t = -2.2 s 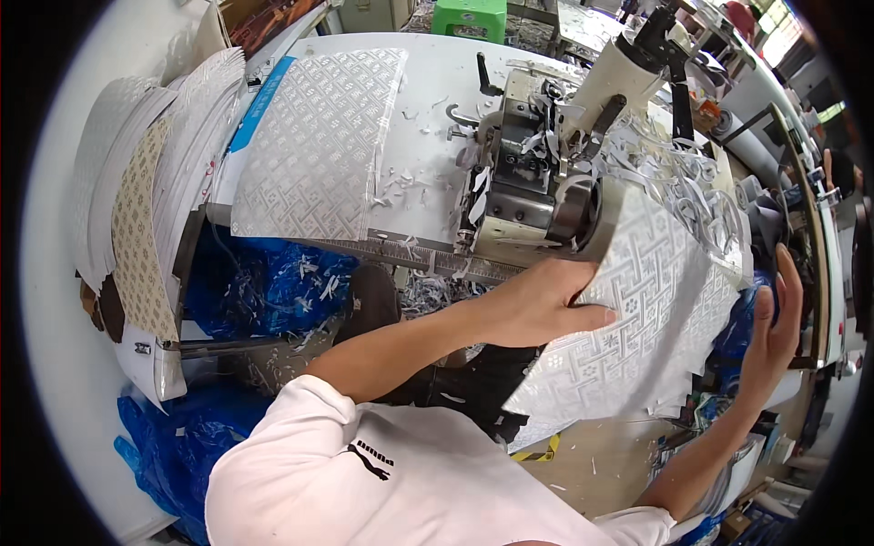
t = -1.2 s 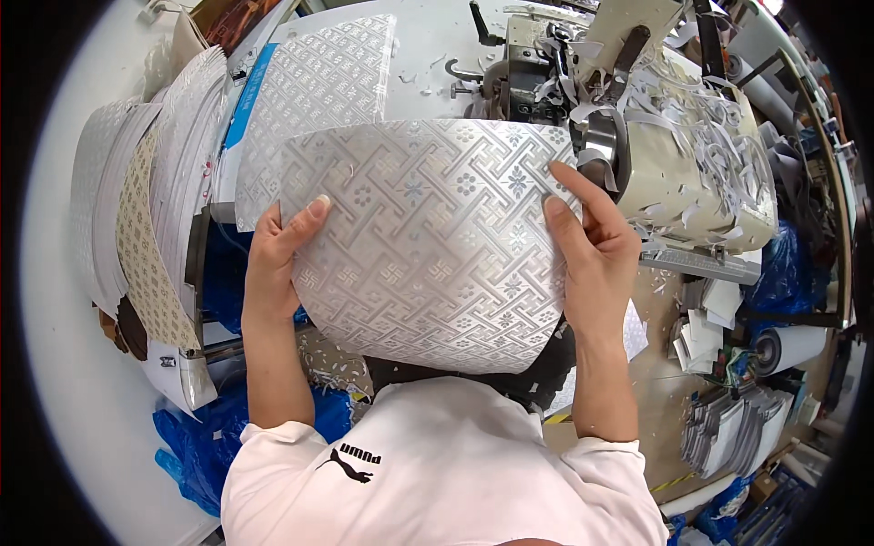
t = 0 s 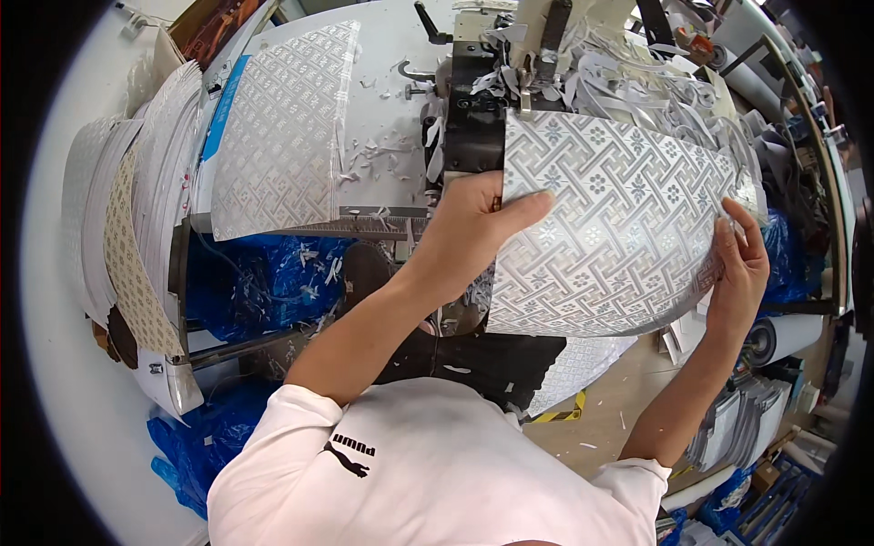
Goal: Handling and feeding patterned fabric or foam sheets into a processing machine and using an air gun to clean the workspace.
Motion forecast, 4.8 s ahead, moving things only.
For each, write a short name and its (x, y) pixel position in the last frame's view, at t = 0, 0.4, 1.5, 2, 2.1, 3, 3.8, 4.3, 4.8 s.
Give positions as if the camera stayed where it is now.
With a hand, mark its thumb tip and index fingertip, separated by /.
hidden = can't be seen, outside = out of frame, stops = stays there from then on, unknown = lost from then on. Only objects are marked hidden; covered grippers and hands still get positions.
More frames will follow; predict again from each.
silver patterned sheet: (608, 225) (715, 334) (582, 353) stops
silver patterned sheet: (284, 130) (284, 130) (276, 120) (304, 280) (328, 266) (361, 242) (610, 238) (604, 304) (356, 268)
left hand: (551, 204)/(559, 203) (643, 345)/(656, 316) (271, 202)/(273, 188) (351, 420)/(359, 400) (335, 398)/(337, 371) (287, 228)/(292, 202) (551, 248)/(557, 245) (516, 337)/(525, 307) (209, 288)/(214, 262)
right hand: (723, 223)/(727, 203) (751, 328)/(777, 291) (596, 378)/(604, 375) (396, 225)/(385, 221) (384, 240)/(385, 212) (499, 197)/(509, 159) (731, 226)/(732, 196) (671, 307)/(681, 234) (549, 222)/(543, 204)

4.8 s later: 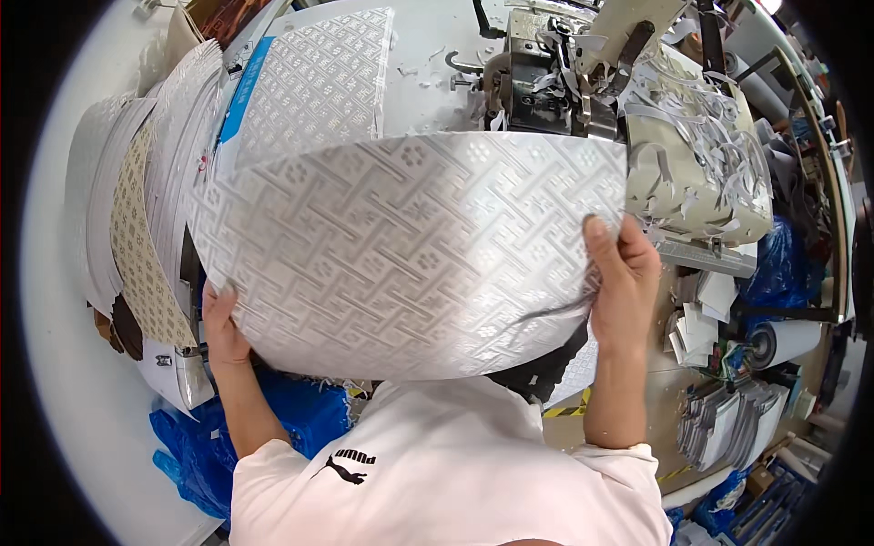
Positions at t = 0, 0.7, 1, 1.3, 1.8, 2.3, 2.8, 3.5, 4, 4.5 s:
silver patterned sheet: (417, 257) (379, 231) (436, 238) (536, 243) (674, 253) (623, 278) (438, 236) (421, 219) (527, 232) (655, 244)
left hand: (232, 275)/(237, 247) (206, 208)/(223, 189) (255, 215)/(267, 195) (373, 226)/(379, 202) (591, 243)/(595, 239) (537, 323)/(557, 295) (324, 262)/(327, 235) (313, 201)/(324, 186) (428, 228)/(437, 216) (611, 254)/(618, 242)
right hand: (597, 221)/(590, 203) (557, 178)/(560, 147) (629, 188)/(632, 159) (719, 219)/(719, 193) (805, 242)/(803, 230) (682, 296)/(691, 219) (544, 207)/(550, 172) (541, 176)/(547, 141) (643, 192)/(645, 161) (764, 243)/(775, 217)

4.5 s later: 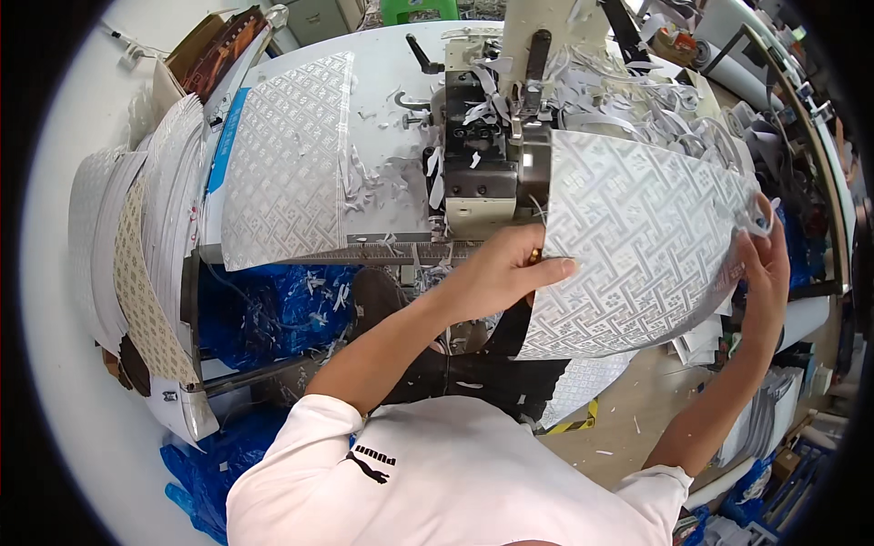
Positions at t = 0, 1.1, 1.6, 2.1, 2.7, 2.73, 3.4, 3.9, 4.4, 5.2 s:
silver patterned sheet: (642, 248) (612, 333) stops
orange air gun with hose: hidden hidden hidden hidden (298, 324) (291, 326) (326, 334) (346, 340) (440, 328) (474, 310)
left hand: (569, 271)/(578, 257) (263, 359)/(267, 356) (271, 303)/(267, 304) (386, 274)/(387, 270) (279, 322)/(275, 315) (270, 329)/(266, 321) (188, 380)/(189, 353) (307, 312)/(333, 294) (351, 229)/(332, 200) (359, 189)/(358, 154)
right hand: (741, 232)/(750, 201) (602, 428)/(605, 421) (628, 376)/(629, 374) (631, 418)/(634, 413) (479, 338)/(473, 319) (449, 341)/(440, 321) (337, 387)/(333, 374) (395, 407)/(370, 381) (420, 347)/(421, 330) (452, 335)/(482, 334)

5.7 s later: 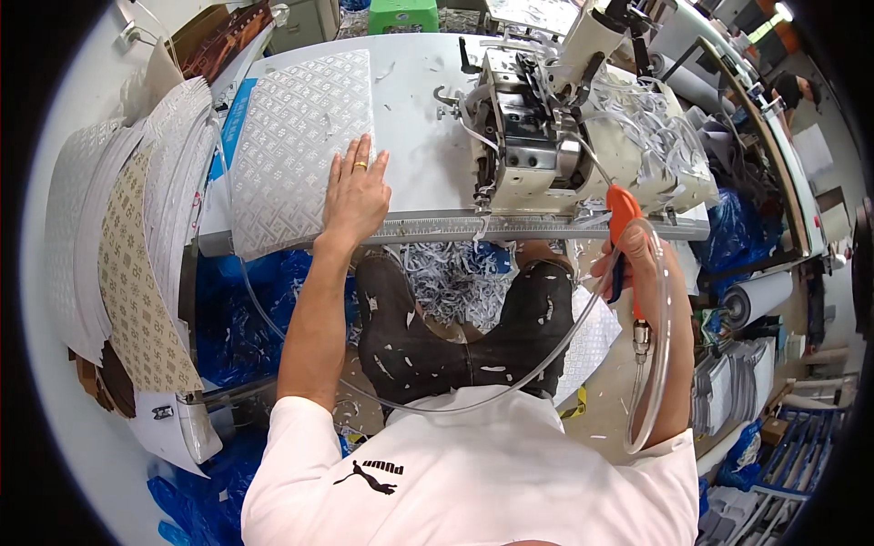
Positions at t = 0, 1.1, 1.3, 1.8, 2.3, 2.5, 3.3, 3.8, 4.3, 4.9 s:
orange air gun with hose: (625, 229) (477, 265) (456, 220) (455, 217) (710, 247) (705, 256) (595, 367) (592, 414) (474, 332) (585, 324)
left hand: (380, 183)/(381, 153) (384, 183)/(385, 152) (378, 184)/(379, 153) (380, 186)/(381, 156) (372, 186)/(376, 157) (372, 185)/(378, 155) (368, 179)/(379, 151) (358, 175)/(375, 153) (381, 183)/(382, 155) (377, 185)/(390, 159)
right hand: (626, 220)/(607, 254) (469, 278)/(497, 290) (434, 242)/(468, 256) (456, 238)/(482, 245) (720, 242)/(688, 265) (722, 249)/(685, 272) (608, 346)/(598, 384) (599, 390)/(595, 434) (467, 326)/(487, 363) (581, 312)/(585, 344)

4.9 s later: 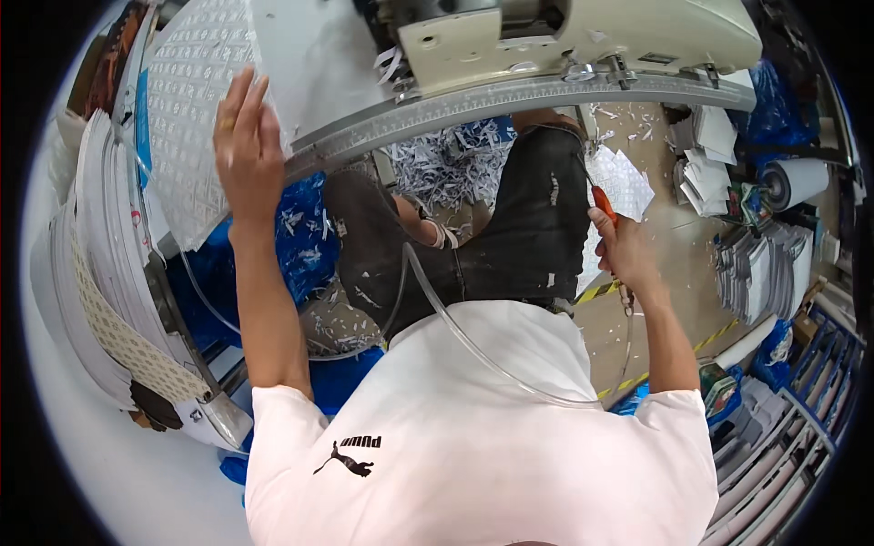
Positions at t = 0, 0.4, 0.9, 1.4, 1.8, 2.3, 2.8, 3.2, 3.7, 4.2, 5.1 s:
orange air gun with hose: (604, 212) (606, 212) (596, 192) (599, 187) (587, 214) (686, 232) (673, 82) (788, 51) hidden (592, 169) (237, 120)
left hand: (270, 116)/(272, 80) (563, 190)/(575, 178) (477, 100)/(469, 114) (489, 146)/(500, 148) (493, 143)/(496, 137) (447, 136)/(435, 123) (392, 174)/(388, 139) (391, 69)/(361, 30) (444, 216)/(450, 199) (334, 83)/(308, 54) (205, 232)/(228, 166)
right hand: (596, 197)/(606, 235) (606, 207)/(598, 243) (597, 175)/(585, 216) (614, 169)/(593, 206) (601, 195)/(579, 228) (708, 231)/(661, 229) (706, 62)/(673, 123) unknown

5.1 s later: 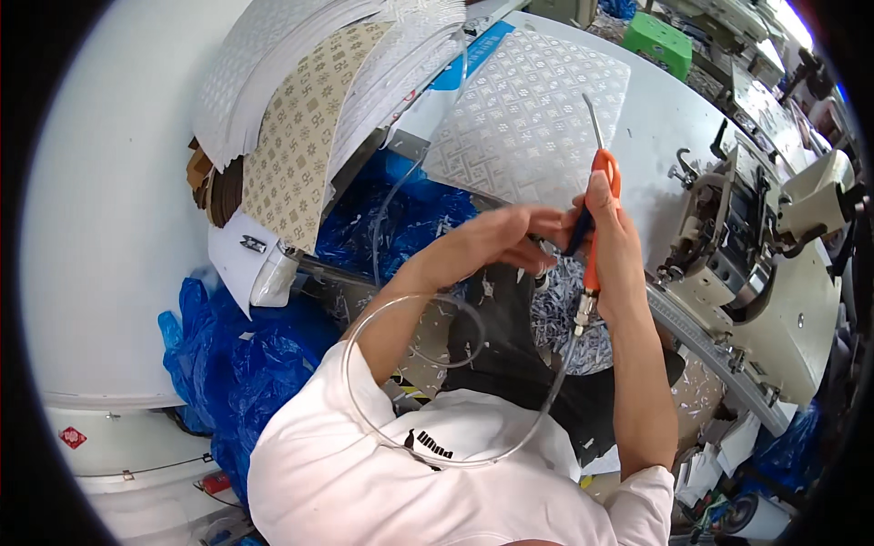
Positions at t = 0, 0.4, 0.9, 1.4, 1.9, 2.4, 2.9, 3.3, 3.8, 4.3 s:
silver patterned sheet: (530, 120) (530, 120) (530, 120) (530, 120) (530, 120) (532, 115) (558, 226) (615, 261) (620, 275) (663, 300)
orange air gun with hose: (601, 191) (412, 153) (186, 227) (229, 227) (235, 232) stops
left hand: (523, 212)/(543, 188) (448, 276)/(437, 209) (202, 247)/(210, 243) (248, 240)/(236, 239) (389, 233)/(388, 200) (498, 199)/(513, 176) (469, 341)/(468, 303) (528, 215)/(525, 188) (579, 220)/(572, 200) (630, 257)/(626, 244)
right hand: (583, 178)/(566, 216) (394, 160)/(396, 167) (441, 272)/(441, 244) (479, 293)/(478, 280) (596, 190)/(604, 188) (599, 294)/(594, 290) (593, 260)/(586, 242) (676, 340)/(690, 303) (714, 301)/(727, 277) (748, 322)/(760, 300)

